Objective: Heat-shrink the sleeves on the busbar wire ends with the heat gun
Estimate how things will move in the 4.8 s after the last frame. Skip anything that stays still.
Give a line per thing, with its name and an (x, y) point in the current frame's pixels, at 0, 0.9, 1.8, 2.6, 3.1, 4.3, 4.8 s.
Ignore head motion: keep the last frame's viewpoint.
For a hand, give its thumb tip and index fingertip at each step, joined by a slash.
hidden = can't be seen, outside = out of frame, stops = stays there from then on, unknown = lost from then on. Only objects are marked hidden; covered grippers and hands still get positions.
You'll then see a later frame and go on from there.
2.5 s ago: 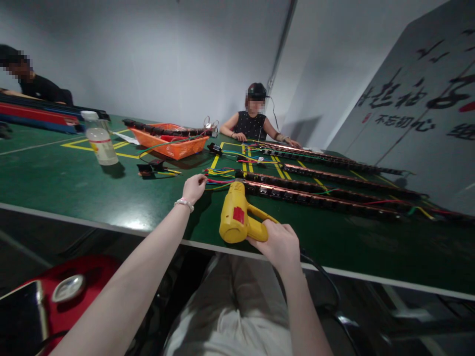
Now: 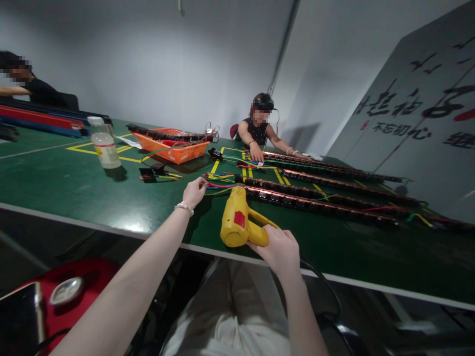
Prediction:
yellow heat gun: (238, 219) (209, 221) (235, 217) (217, 218) (207, 219) (234, 218) (221, 212)
right hand: (247, 239)/(263, 237) (221, 242)/(237, 235) (245, 238)/(260, 233) (229, 239)/(244, 234) (221, 240)/(236, 234) (243, 243)/(251, 225) (210, 236)/(232, 220)

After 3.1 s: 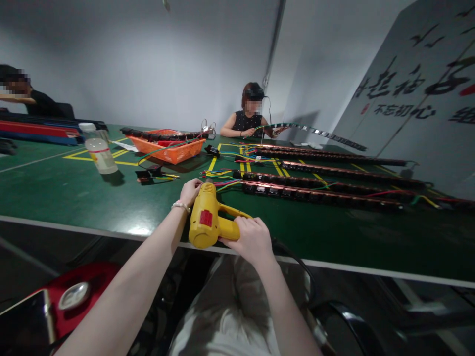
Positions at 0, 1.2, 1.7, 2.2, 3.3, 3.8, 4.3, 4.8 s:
yellow heat gun: (206, 217) (233, 214) (219, 209) (213, 212) (229, 214) (210, 217) (210, 217) (217, 217)
colored busbar wire bundle: (224, 185) (219, 186) (212, 185) (225, 185) (217, 184) (225, 184) stops
right hand: (222, 237)/(236, 229) (244, 238)/(251, 220) (209, 233)/(231, 216) (207, 242)/(225, 218) (225, 238)/(242, 223) (204, 243)/(223, 226) (204, 243)/(222, 224) (211, 246)/(229, 224)

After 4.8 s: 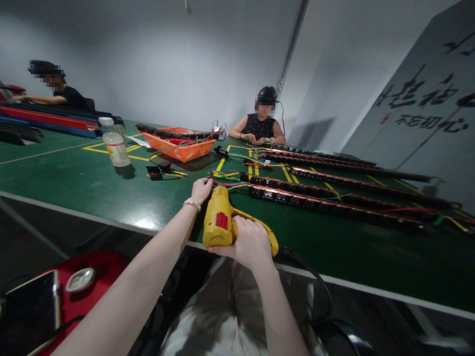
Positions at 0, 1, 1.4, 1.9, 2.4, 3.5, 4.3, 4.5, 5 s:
yellow heat gun: (220, 219) (228, 217) (211, 219) (217, 219) (236, 218) (210, 218) (232, 219) (242, 217) (238, 218)
colored busbar wire bundle: (231, 186) (222, 185) (231, 186) (231, 186) (222, 185) (231, 187) (220, 185) (224, 187) (224, 186)
right hand: (212, 247)/(232, 227) (221, 241)/(241, 229) (202, 247)/(224, 226) (207, 247)/(228, 227) (229, 244)/(247, 226) (195, 247)/(222, 228) (227, 244)/(242, 225) (235, 242)/(252, 226) (230, 242)/(249, 227)

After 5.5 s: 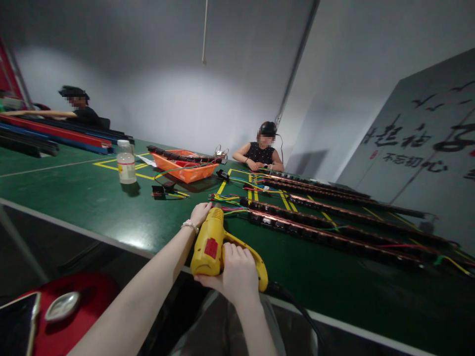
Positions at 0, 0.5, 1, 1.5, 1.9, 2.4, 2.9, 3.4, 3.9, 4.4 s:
yellow heat gun: (211, 244) (220, 245) (239, 244) (237, 244) (212, 246) (216, 248) (241, 246) (237, 245) (213, 245) (228, 243)
colored busbar wire bundle: (232, 211) (232, 210) (223, 209) (225, 209) (231, 210) (231, 211) (226, 210) (224, 209) (233, 211) (220, 210)
right hand: (196, 278)/(222, 255) (212, 276)/(231, 255) (232, 271)/(249, 252) (227, 271)/(248, 256) (202, 277)/(224, 257) (206, 284)/(229, 257) (232, 273)/(251, 257) (226, 272)/(248, 257) (199, 274)/(226, 258) (220, 268)/(239, 252)

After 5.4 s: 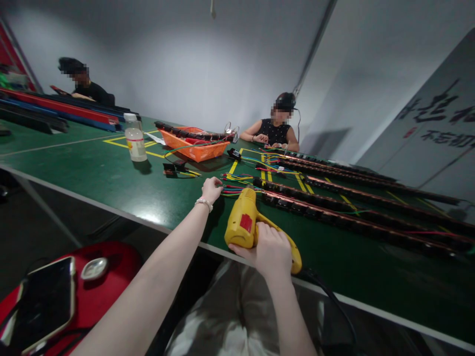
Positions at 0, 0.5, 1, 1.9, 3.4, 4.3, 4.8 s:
yellow heat gun: (244, 220) (218, 214) (225, 215) (252, 220) (251, 219) (227, 216) (220, 215)
left hand: (222, 187)/(221, 185) (224, 177)/(221, 176) (222, 180)/(220, 177) stops
right hand: (238, 238)/(256, 231) (215, 232)/(231, 225) (225, 231)/(238, 223) (266, 243)/(277, 235) (266, 242)/(278, 234) (238, 238)/(250, 232) (234, 236)/(246, 230)

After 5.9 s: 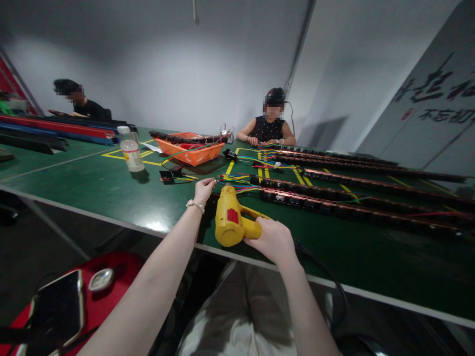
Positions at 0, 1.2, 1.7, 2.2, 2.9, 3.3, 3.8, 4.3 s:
yellow heat gun: (231, 217) (232, 218) (216, 218) (220, 219) (253, 217) (251, 217) (226, 217) (211, 217)
right hand: (244, 236)/(256, 230) (245, 239)/(257, 234) (232, 237)/(243, 231) (236, 239)/(247, 233) (266, 237)/(279, 236) (265, 238)/(277, 237) (240, 237)/(252, 233) (227, 237)/(238, 230)

